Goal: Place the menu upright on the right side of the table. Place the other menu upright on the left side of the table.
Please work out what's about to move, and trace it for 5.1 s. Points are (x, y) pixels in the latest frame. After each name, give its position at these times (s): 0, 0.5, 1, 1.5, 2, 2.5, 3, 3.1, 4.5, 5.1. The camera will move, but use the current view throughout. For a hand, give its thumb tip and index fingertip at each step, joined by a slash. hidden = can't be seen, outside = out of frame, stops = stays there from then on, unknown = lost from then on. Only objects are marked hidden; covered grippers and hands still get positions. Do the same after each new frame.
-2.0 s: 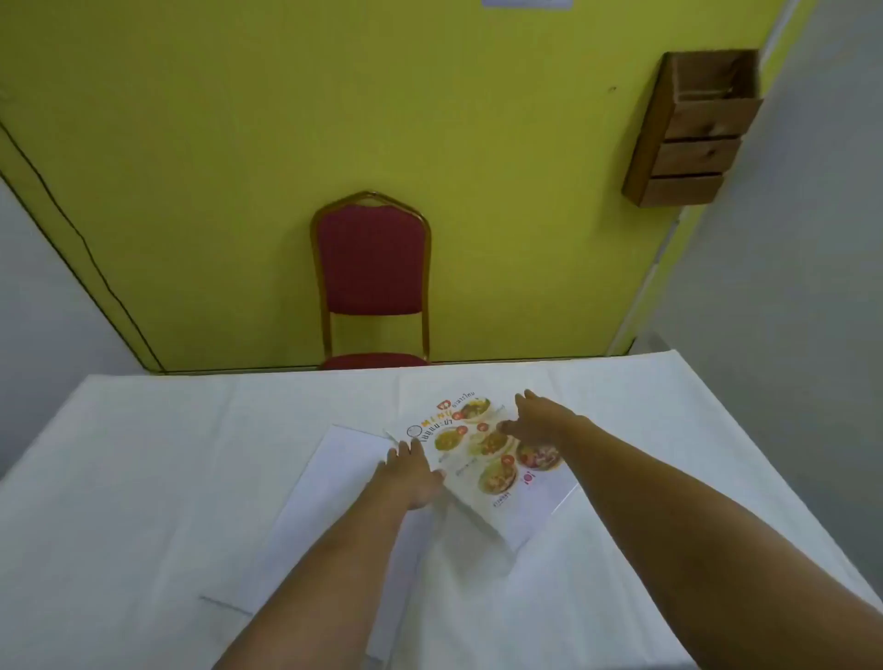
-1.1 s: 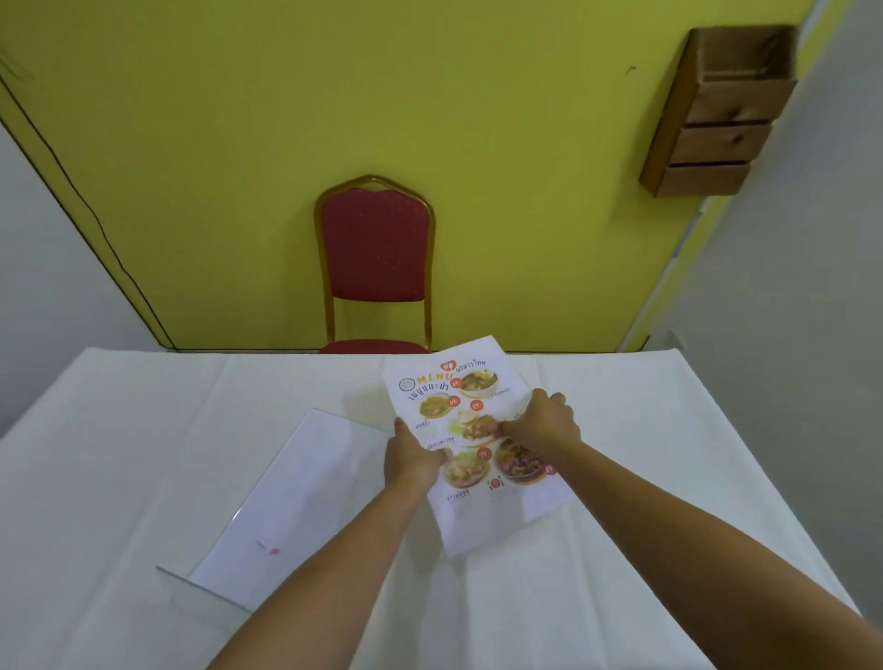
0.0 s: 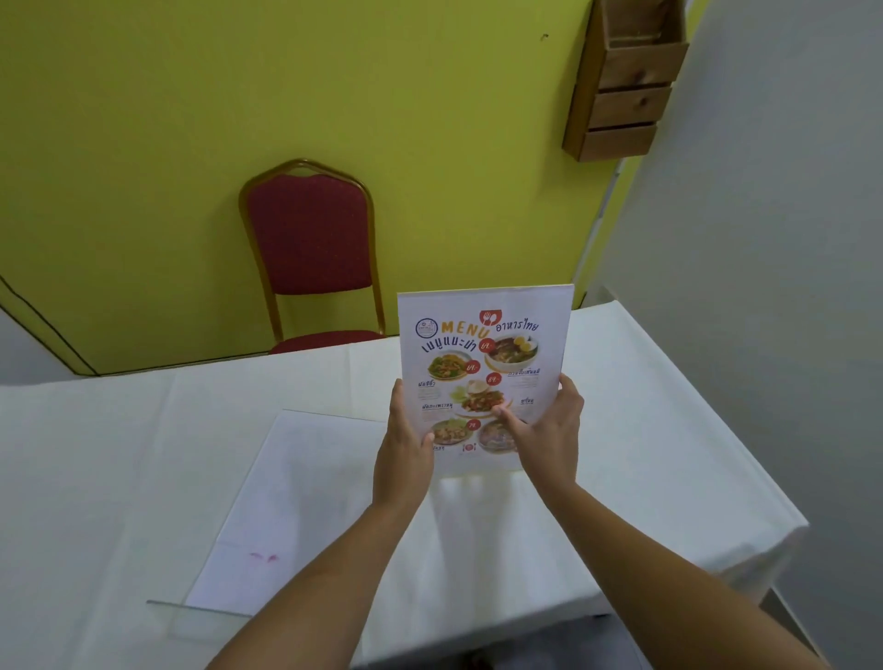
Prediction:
Thai food menu in acrylic stand: (483, 381) (485, 392) (482, 398) (470, 402) stops
Chinese food menu in acrylic stand: (292, 514) (292, 514) (292, 514) (292, 514) (301, 525) (283, 523) (267, 510) (260, 510) (279, 414) (229, 428)
left hand: (430, 432)/(398, 378) (422, 438)/(395, 384) (424, 456)/(399, 391) (325, 507)/(269, 460) (305, 535)/(227, 479) (267, 520)/(211, 492) (242, 496)/(200, 467) (239, 500)/(200, 471) (358, 331)/(310, 269) (277, 341)/(200, 275)
right hand: (495, 406)/(552, 375) (498, 424)/(555, 392) (496, 453)/(559, 406) (380, 513)/(431, 476) (320, 522)/(388, 482) (320, 528)/(382, 469) (297, 544)/(343, 465) (293, 559)/(334, 472) (353, 451)/(370, 400) (282, 447)/(288, 395)

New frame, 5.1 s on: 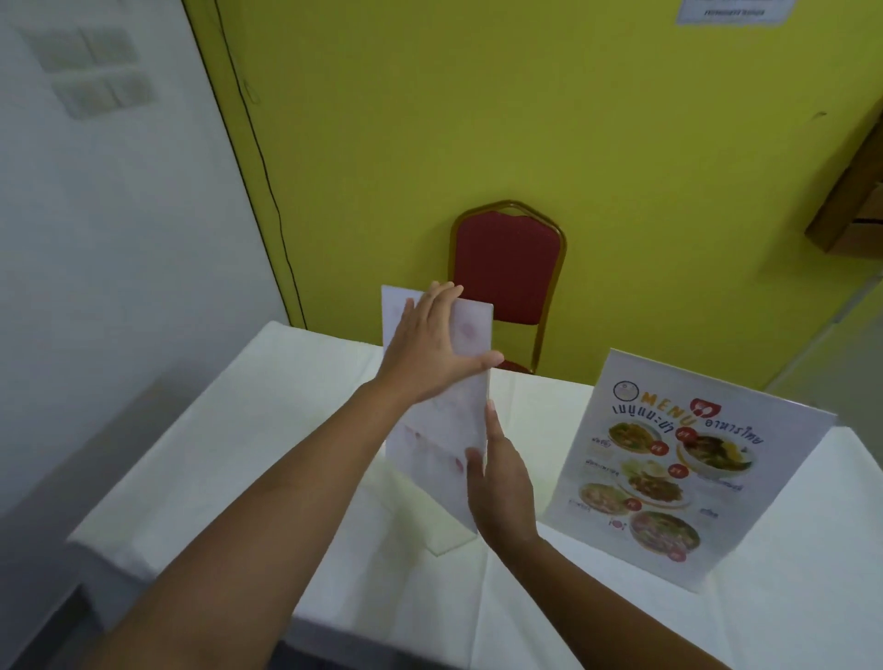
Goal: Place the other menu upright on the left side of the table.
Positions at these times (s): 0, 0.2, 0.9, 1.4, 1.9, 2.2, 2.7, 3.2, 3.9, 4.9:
Chinese food menu in acrylic stand: (437, 407) (410, 412) (323, 401) (296, 400) (403, 387) (446, 409) (447, 418) (450, 416) (446, 403) (290, 298)
left hand: (500, 351)/(456, 283) (440, 335)/(406, 273) (283, 354)/(280, 326) (249, 363)/(217, 323) (354, 350)/(335, 315) (401, 372)/(387, 347) (400, 384)/(382, 362) (416, 461)/(362, 419) (420, 458)/(385, 427) (258, 343)/(237, 329)
right hand: (466, 439)/(483, 398) (412, 460)/(426, 409) (342, 402)/(387, 366) (306, 425)/(361, 364) (408, 416)/(482, 367) (452, 440)/(530, 399) (457, 449)/(527, 407) (462, 470)/(537, 433) (462, 459)/(522, 419) (312, 335)/(354, 298)

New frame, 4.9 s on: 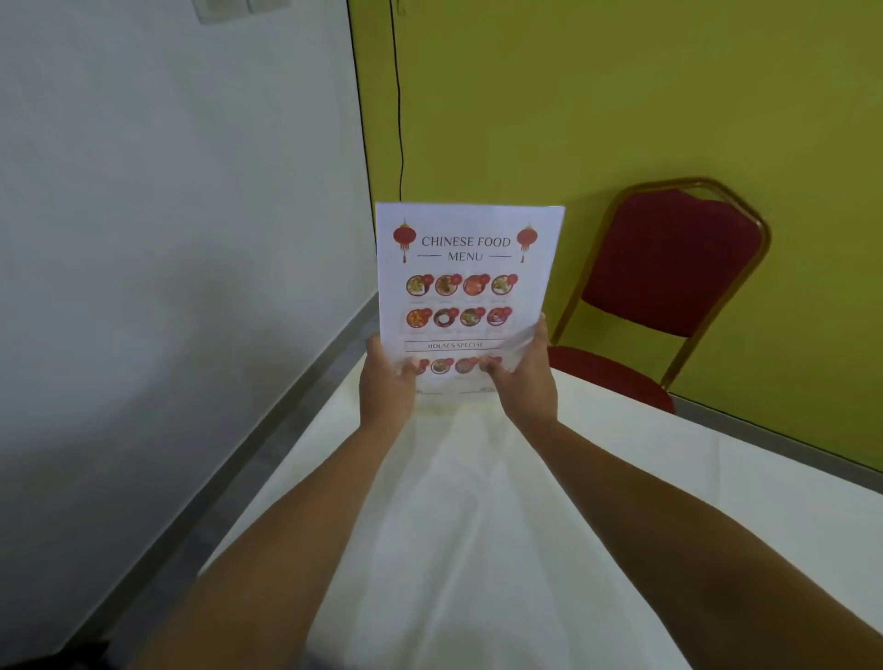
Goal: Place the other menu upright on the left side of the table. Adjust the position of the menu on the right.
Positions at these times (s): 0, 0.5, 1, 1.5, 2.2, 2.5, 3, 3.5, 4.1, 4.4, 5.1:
Chinese food menu in acrylic stand: (461, 304) (433, 311) (433, 309) (433, 326) (433, 326) (433, 326) (433, 326) (433, 326) hidden hidden hidden
left hand: (417, 358)/(393, 335) (396, 362)/(371, 343) (401, 363)/(374, 336) (443, 435)/(401, 402) (744, 666)/(694, 588) outside/(806, 626) outside outside outside outside outside
right hand: (483, 357)/(541, 315) (465, 359)/(509, 316) (461, 356)/(509, 325) (538, 446)/(578, 413) outside outside outside outside outside outside outside

